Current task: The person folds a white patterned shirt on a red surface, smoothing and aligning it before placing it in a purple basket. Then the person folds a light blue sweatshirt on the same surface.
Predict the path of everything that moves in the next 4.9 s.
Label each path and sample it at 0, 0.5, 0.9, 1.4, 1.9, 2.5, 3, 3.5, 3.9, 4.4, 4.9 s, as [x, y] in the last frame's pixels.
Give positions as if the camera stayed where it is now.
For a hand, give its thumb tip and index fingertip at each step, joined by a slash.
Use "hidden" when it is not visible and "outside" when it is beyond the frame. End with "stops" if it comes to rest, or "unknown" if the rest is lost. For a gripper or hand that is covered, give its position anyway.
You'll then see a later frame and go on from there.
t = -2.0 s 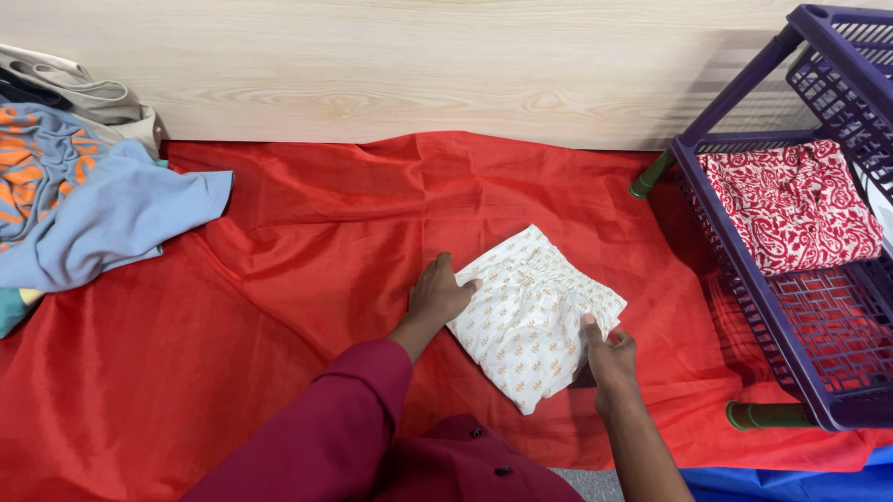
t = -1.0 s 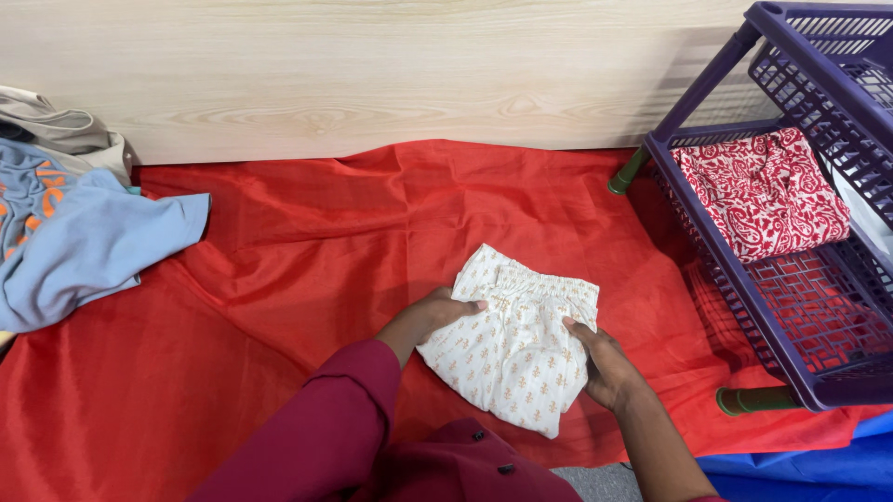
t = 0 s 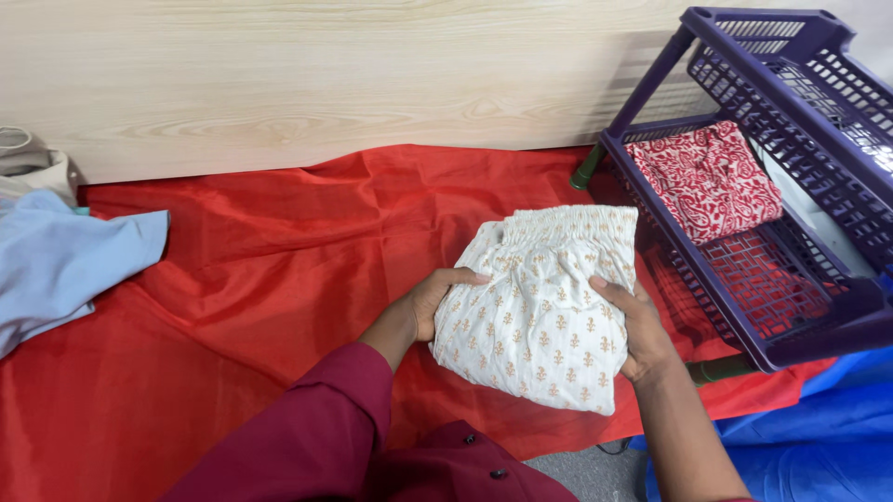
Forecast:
white patterned folded garment: [540, 310] [580, 323] [649, 314] [788, 284] [830, 295] [835, 303] [840, 296] [837, 304] [806, 280] stops
left hand: [485, 279]/[506, 284] [538, 295]/[545, 274] [607, 277]/[610, 266] [755, 243]/[758, 231] [792, 247]/[810, 237] [809, 255]/[838, 243] [815, 316]/[822, 291] [783, 309]/[802, 288] [732, 269]/[753, 261] [661, 260]/[673, 248] [522, 255]/[533, 239]
right hand: [594, 285]/[583, 257] [636, 315]/[630, 293] [703, 325]/[711, 300] [843, 311]/[866, 308] outside outside [830, 307]/[876, 319] [780, 337]/[793, 322] [738, 294]/[756, 270] [661, 289]/[678, 256] [533, 275]/[544, 238]

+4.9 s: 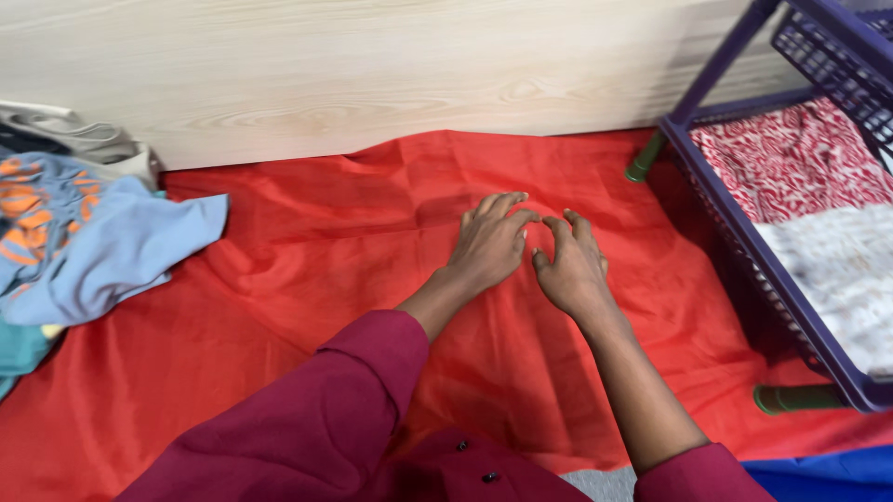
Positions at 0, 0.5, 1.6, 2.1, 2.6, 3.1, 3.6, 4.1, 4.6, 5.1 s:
light blue sweatshirt with orange lettering: [91, 237] [91, 237] [91, 237] [18, 239] [146, 257] [284, 257] [291, 268] [299, 271] [316, 295] [350, 271]
left hand: [522, 234]/[536, 218] [411, 245]/[421, 221] [151, 282]/[147, 263] [49, 262]/[20, 251] [241, 226]/[242, 220] [225, 245]/[220, 224] [146, 266]/[81, 272] [187, 246]/[180, 244] [307, 255]/[321, 243] [328, 303]/[336, 280]
right hand: [535, 255]/[550, 217] [434, 255]/[440, 220] [303, 280]/[309, 251] [262, 267]/[269, 243] [245, 211]/[224, 232] [400, 189]/[378, 188] [375, 232]/[402, 212] [330, 249]/[345, 209] [348, 273]/[343, 274] [408, 267]/[397, 266]

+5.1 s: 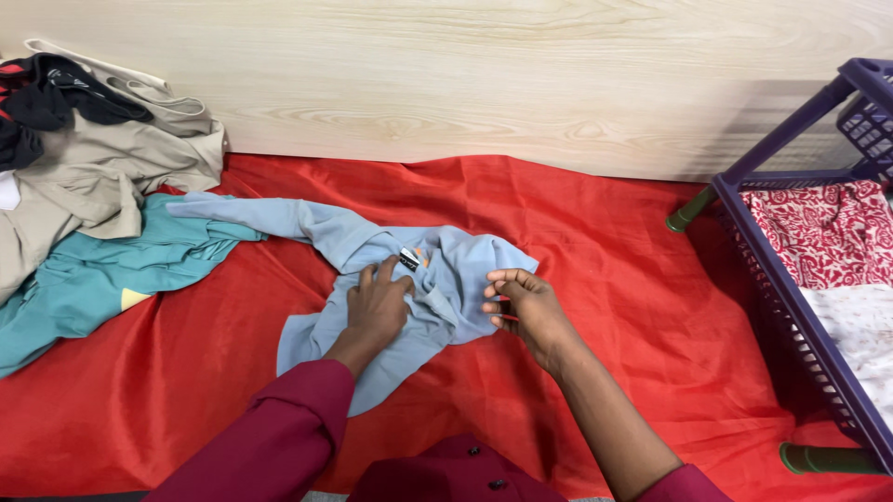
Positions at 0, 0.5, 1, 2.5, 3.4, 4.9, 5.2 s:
light blue sweatshirt with orange lettering: [412, 286] [437, 279] [490, 273] [519, 210] [496, 191] [484, 242] [497, 240]
left hand: [406, 310]/[416, 288] [529, 261]/[525, 245] [433, 290]/[411, 246] [452, 255]/[449, 246] [439, 179]/[435, 164] [420, 277]/[421, 299] [391, 270]/[392, 276]
right hand: [502, 283]/[490, 281] [504, 267]/[498, 265] [545, 233]/[532, 247] [561, 252]/[554, 278] [601, 214]/[599, 205] [672, 249]/[624, 239] [706, 249]/[666, 254]

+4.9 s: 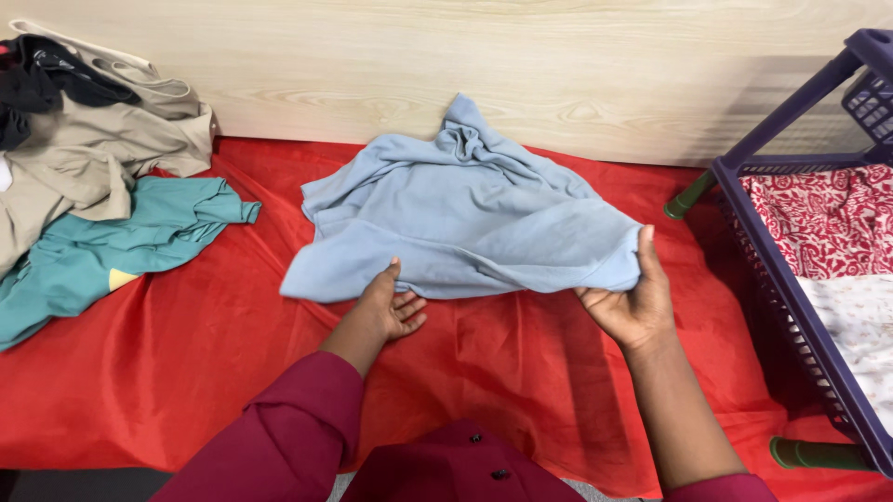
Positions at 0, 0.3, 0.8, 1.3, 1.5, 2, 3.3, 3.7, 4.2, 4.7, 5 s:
light blue sweatshirt with orange lettering: [460, 223] [475, 220] [469, 233] [465, 235] [471, 237] [472, 242] [461, 230] [459, 230] [471, 173] [454, 257] [448, 259]
left hand: [396, 260]/[399, 282] [366, 253]/[369, 258] [302, 283]/[282, 279] [315, 282]/[281, 250] [311, 266]/[295, 262] [337, 246]/[306, 225] [336, 216]/[333, 212] [316, 244]/[317, 235] [214, 132]/[224, 119] [281, 305]/[300, 277] [321, 268]/[342, 252]
right hand: [653, 229]/[604, 218] [692, 229]/[650, 234] [679, 299]/[665, 288] [630, 326]/[621, 318] [636, 324]/[630, 313] [635, 307]/[625, 300] [655, 276]/[643, 267] [662, 257]/[649, 244] [769, 166]/[750, 171] [630, 311]/[618, 307] [612, 297]/[603, 301]

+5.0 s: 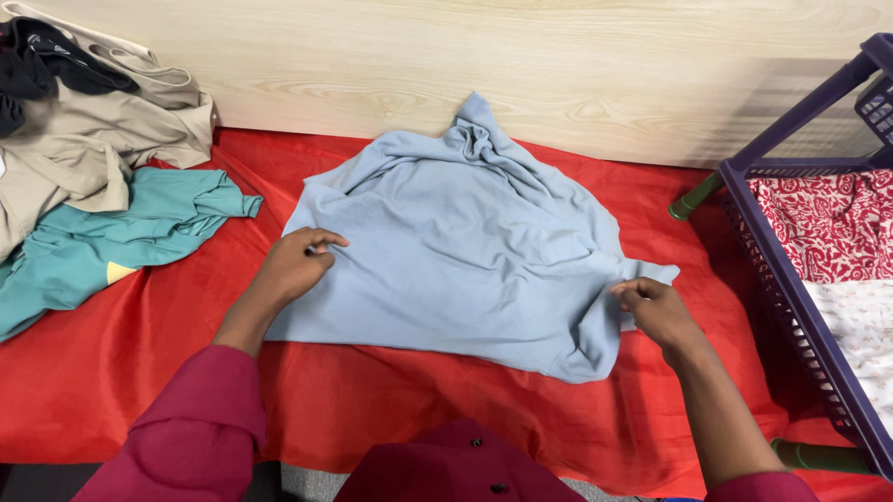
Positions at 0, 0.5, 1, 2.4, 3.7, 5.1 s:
light blue sweatshirt with orange lettering: [458, 254] [458, 254] [458, 254] [437, 239] [444, 278] [432, 259]
left hand: [325, 260]/[346, 244] [350, 239]/[364, 232] [361, 239]/[374, 228] [291, 231]/[260, 230] [240, 305]/[233, 297] [320, 144]/[313, 142]
right hand: [620, 293]/[610, 297] [602, 257]/[597, 277] [626, 228]/[604, 232] [560, 287]/[581, 262] [585, 270]/[597, 270] [555, 196]/[554, 169]

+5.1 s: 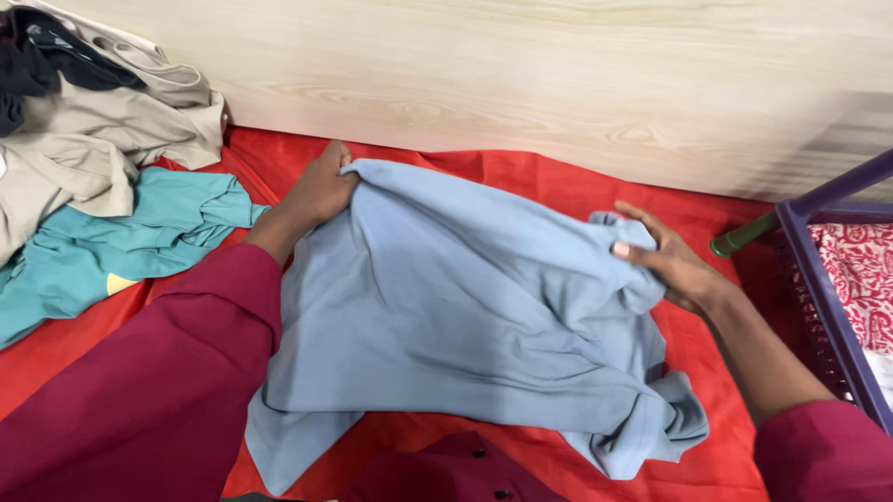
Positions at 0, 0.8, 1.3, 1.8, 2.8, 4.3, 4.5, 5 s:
light blue sweatshirt with orange lettering: [467, 307] [495, 270] [510, 280] [515, 288] [491, 333] [484, 310] [492, 306] [512, 304]
left hand: [355, 172]/[346, 168] [343, 138]/[329, 138] [369, 296]/[346, 266] [346, 325]/[307, 316] [236, 329]/[252, 333] [530, 283]/[533, 267] [543, 293]/[539, 265] [585, 292]/[609, 282]
right hand: [613, 252]/[611, 215] [711, 177]/[739, 159] [662, 334]/[696, 319] [618, 389]/[632, 394] [783, 495]/[779, 457] [671, 303]/[682, 306] [720, 266]/[726, 258] [724, 329]/[741, 321]

